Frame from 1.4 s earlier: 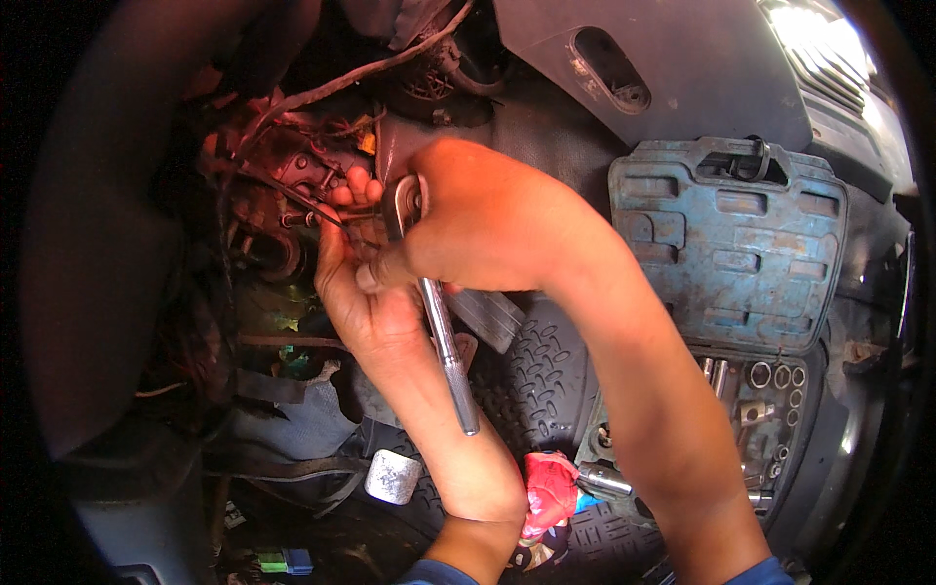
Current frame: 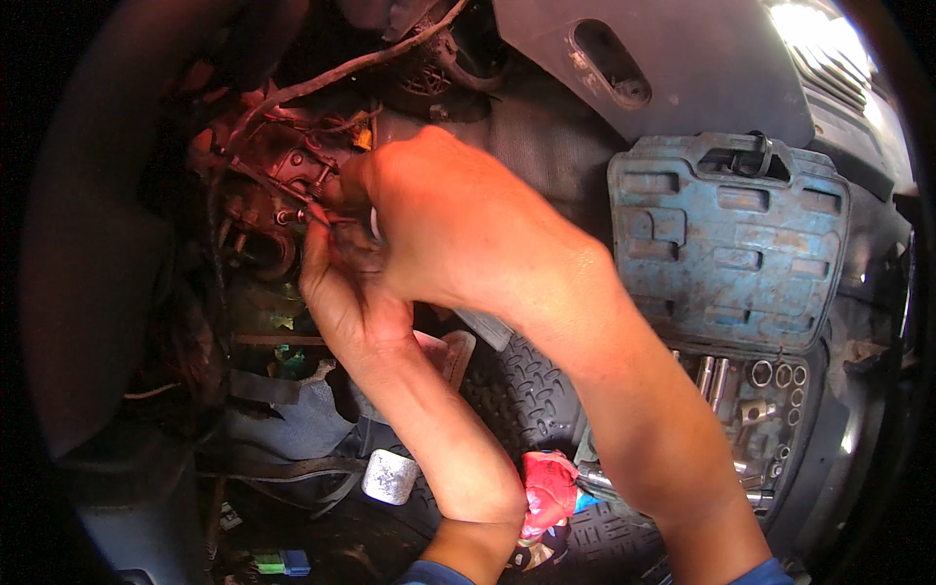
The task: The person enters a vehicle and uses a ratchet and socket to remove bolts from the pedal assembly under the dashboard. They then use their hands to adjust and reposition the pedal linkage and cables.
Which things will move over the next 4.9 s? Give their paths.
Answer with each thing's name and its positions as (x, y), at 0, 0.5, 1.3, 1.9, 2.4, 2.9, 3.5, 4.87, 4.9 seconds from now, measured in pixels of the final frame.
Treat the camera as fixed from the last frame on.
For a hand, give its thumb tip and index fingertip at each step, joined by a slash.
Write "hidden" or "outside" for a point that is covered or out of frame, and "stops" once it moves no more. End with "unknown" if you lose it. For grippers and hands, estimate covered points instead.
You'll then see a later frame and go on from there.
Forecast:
chrome ratchet wrench: (383, 228) hidden hidden (447, 304) (453, 274) (417, 223) (434, 270) (424, 281) (410, 286)
left hand: (314, 206)/(333, 183) (313, 206)/(328, 184) (314, 207)/(329, 180) (303, 217)/(318, 188) (312, 208)/(329, 183) (303, 212)/(309, 189) (300, 215)/(307, 194) (307, 212)/(312, 182) (308, 212)/(314, 182)
right hand: (381, 237)/(376, 208) (388, 224)/(378, 186) (367, 218)/(329, 141) (362, 242)/(339, 174) (389, 255)/(386, 177) (431, 208)/(396, 182) (449, 240)/(414, 216) (418, 246)/(425, 217) (417, 267)/(425, 235)

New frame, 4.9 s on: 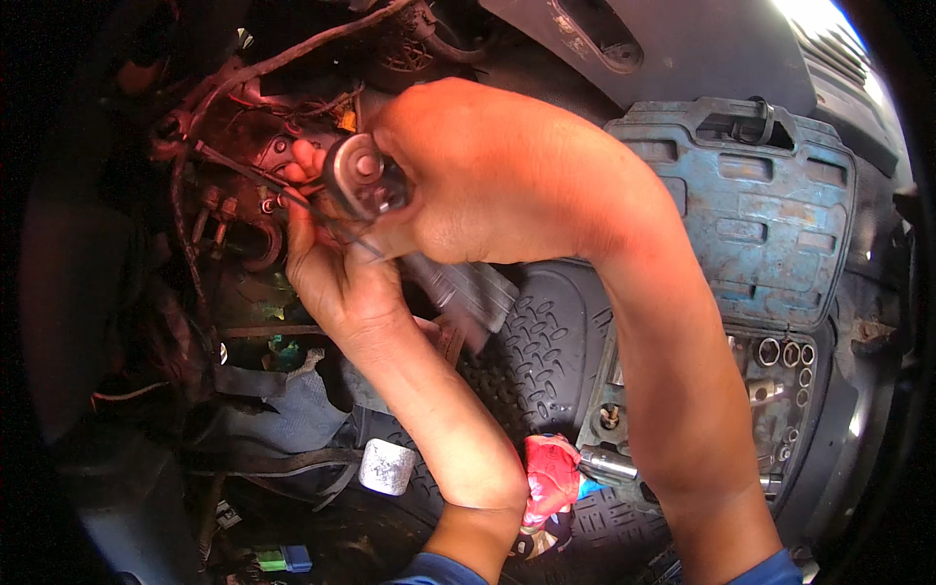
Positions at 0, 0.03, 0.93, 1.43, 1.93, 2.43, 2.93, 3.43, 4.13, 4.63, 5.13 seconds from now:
chrome ratchet wrench: (409, 256) (395, 262) (432, 260) (424, 254) (433, 235) (396, 196) (407, 182) (434, 209) (468, 244) (462, 207) (466, 203)
extension bar with socket: (304, 195) (304, 193) (313, 190) (309, 183) (325, 184) (321, 191) (329, 181) (330, 183) (330, 173) stops
left hand: (290, 194)/(293, 162) (292, 193)/(296, 162) (294, 192)/(297, 158) (303, 190)/(314, 150) (302, 186)/(312, 148) (295, 194)/(303, 157) (307, 181)/(319, 145) (301, 186)/(319, 154) (329, 169)/(315, 155) (539, 307)/(525, 278) (540, 304)/(537, 290)
right hand: (401, 218)/(408, 189) (401, 240)/(410, 208) (392, 229)/(414, 228) (397, 213)/(403, 194) (409, 217)/(395, 173) (412, 203)/(393, 173) (392, 195)/(404, 169) (380, 199)/(373, 166) (367, 138)/(360, 154) (364, 152)/(361, 147) (345, 148)/(343, 116)

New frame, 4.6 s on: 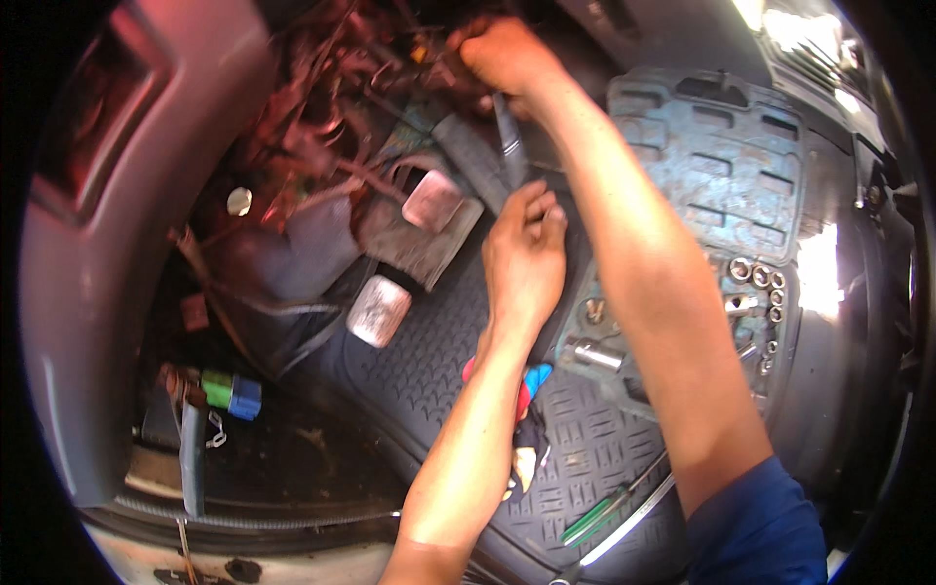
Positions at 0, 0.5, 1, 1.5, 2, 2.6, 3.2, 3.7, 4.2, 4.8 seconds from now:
chrome ratchet wrench: (505, 124) (506, 126) (506, 148) (515, 137) hidden hidden (519, 142) hidden hidden hidden
left hand: (549, 210)/(541, 191) (549, 217)/(547, 212) (581, 242)/(583, 240) stops
right hand: (445, 63)/(443, 61) (432, 57)/(435, 39) (444, 58)/(442, 47) (437, 51)/(431, 48) (433, 59)/(424, 51) (445, 47)/(446, 32) (450, 55)/(445, 39) (448, 76)/(422, 42) (453, 72)/(413, 43) (450, 60)/(435, 42)

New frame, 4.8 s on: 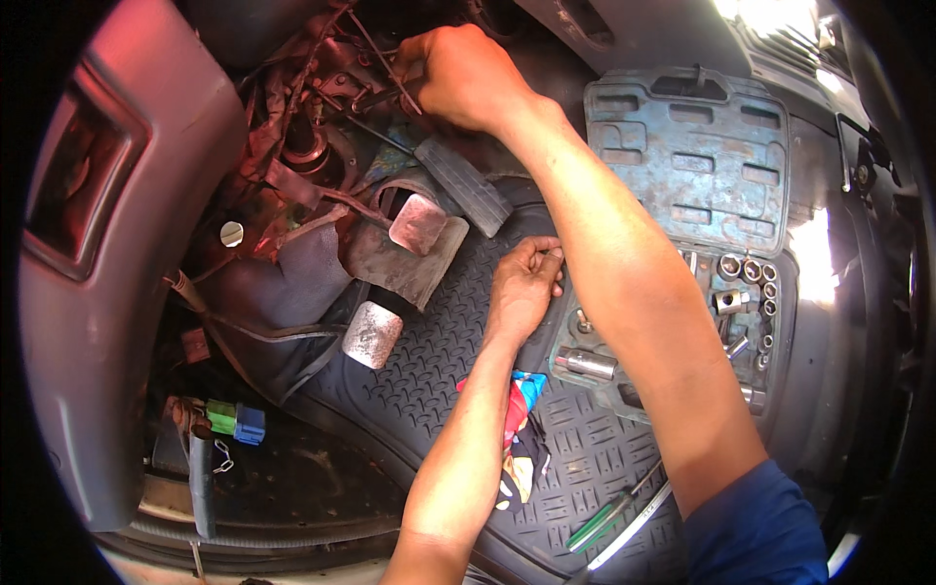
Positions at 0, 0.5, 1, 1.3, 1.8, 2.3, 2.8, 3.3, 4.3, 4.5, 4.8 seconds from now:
chrome ratchet wrench: hidden hidden (494, 114) (472, 73) (470, 69) (494, 110) (537, 114) (490, 85) hidden hidden hidden
extension bar with socket: (377, 99) (364, 100) (393, 95) (412, 95) (405, 99) (397, 90) (414, 90) (404, 113) (403, 103) (399, 98) (401, 92)
left hand: (560, 252)/(563, 247) (477, 210)/(478, 205) (383, 89)/(390, 90) (387, 91)/(395, 91) (377, 97)/(392, 84) (358, 88)/(363, 89) (376, 85)/(378, 83) (359, 113)/(375, 94) (357, 104)/(373, 91) (363, 101)/(376, 98) (359, 94)/(367, 84)
right hand: (422, 83)/(406, 66) (371, 100)/(404, 92) (400, 95)/(415, 93) (465, 120)/(435, 73) (445, 122)/(424, 68) (457, 76)/(420, 70) (494, 79)/(462, 82) (484, 107)/(498, 115) (424, 92)/(432, 111) (435, 88)/(447, 80) (419, 102)/(425, 112)

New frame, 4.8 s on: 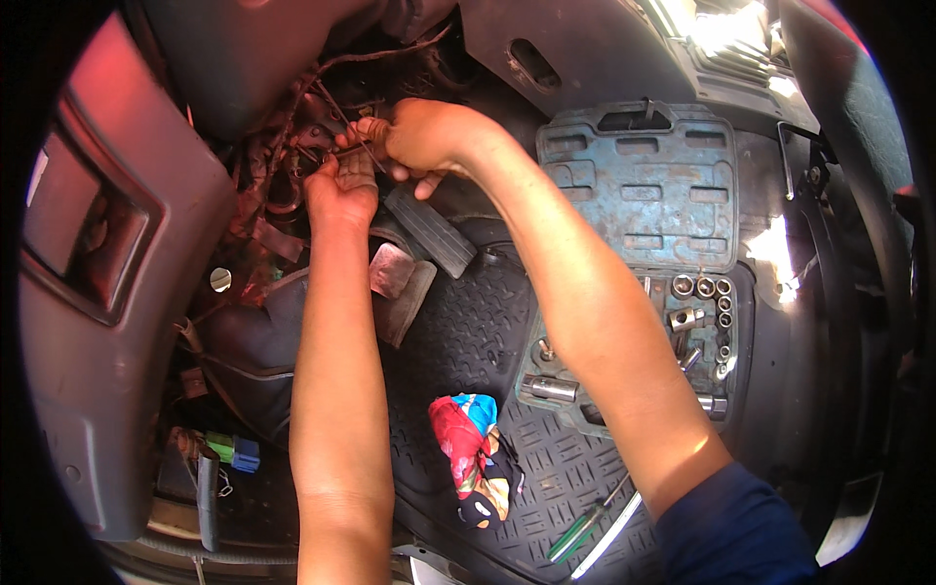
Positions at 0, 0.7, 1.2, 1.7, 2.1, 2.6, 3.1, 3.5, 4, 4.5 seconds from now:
extension bar with socket: (363, 148) (357, 164) (357, 168) (362, 176) (397, 169) (388, 147) (425, 93) (400, 179) (382, 178) (330, 177)
small metal bolt: hidden hidden hidden hidden (339, 146) (336, 119) (544, 346) (561, 354) stops
left hand: (326, 148)/(333, 138) (321, 162)/(337, 156) (311, 166)/(327, 153) (328, 168)/(329, 164) (357, 153)/(363, 148) (325, 113)/(341, 100) (550, 354)/(548, 342) (441, 273)/(433, 254) (334, 181)/(347, 163) (297, 195)/(304, 176)
right hand: (377, 161)/(384, 168) (380, 154)/(390, 148) (368, 166)/(382, 159) (384, 183)/(393, 176) (410, 187)/(418, 191) (421, 175)/(407, 172) (420, 122)/(407, 116) (443, 194)/(419, 189) (416, 192)/(396, 169) (340, 184)/(349, 165)

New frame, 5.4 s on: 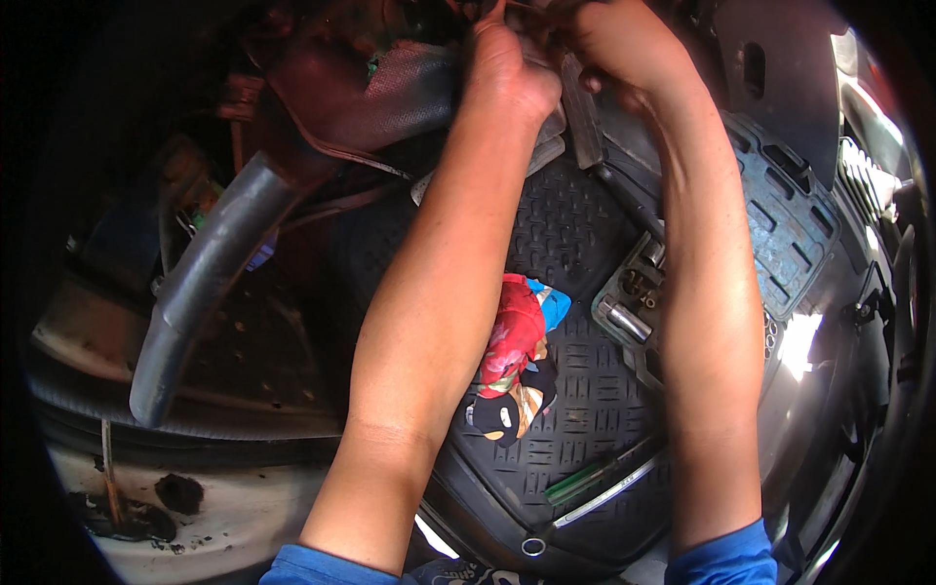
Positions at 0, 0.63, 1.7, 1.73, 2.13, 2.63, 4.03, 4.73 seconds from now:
extension bar with socket: (535, 10) hidden (546, 19) (545, 17) (541, 16) (552, 16) (528, 39) (519, 42)
left hand: outside outside outside outside outside outside (608, 185)/(601, 179) (618, 188)/(608, 181)
right hand: (555, 4)/(537, 18) (541, 15)/(542, 7) (572, 3)/(548, 48) (566, 5)/(553, 46) (569, 28)/(559, 12) (562, 13)/(539, 43) (551, 28)/(553, 32) outside/(537, 2)

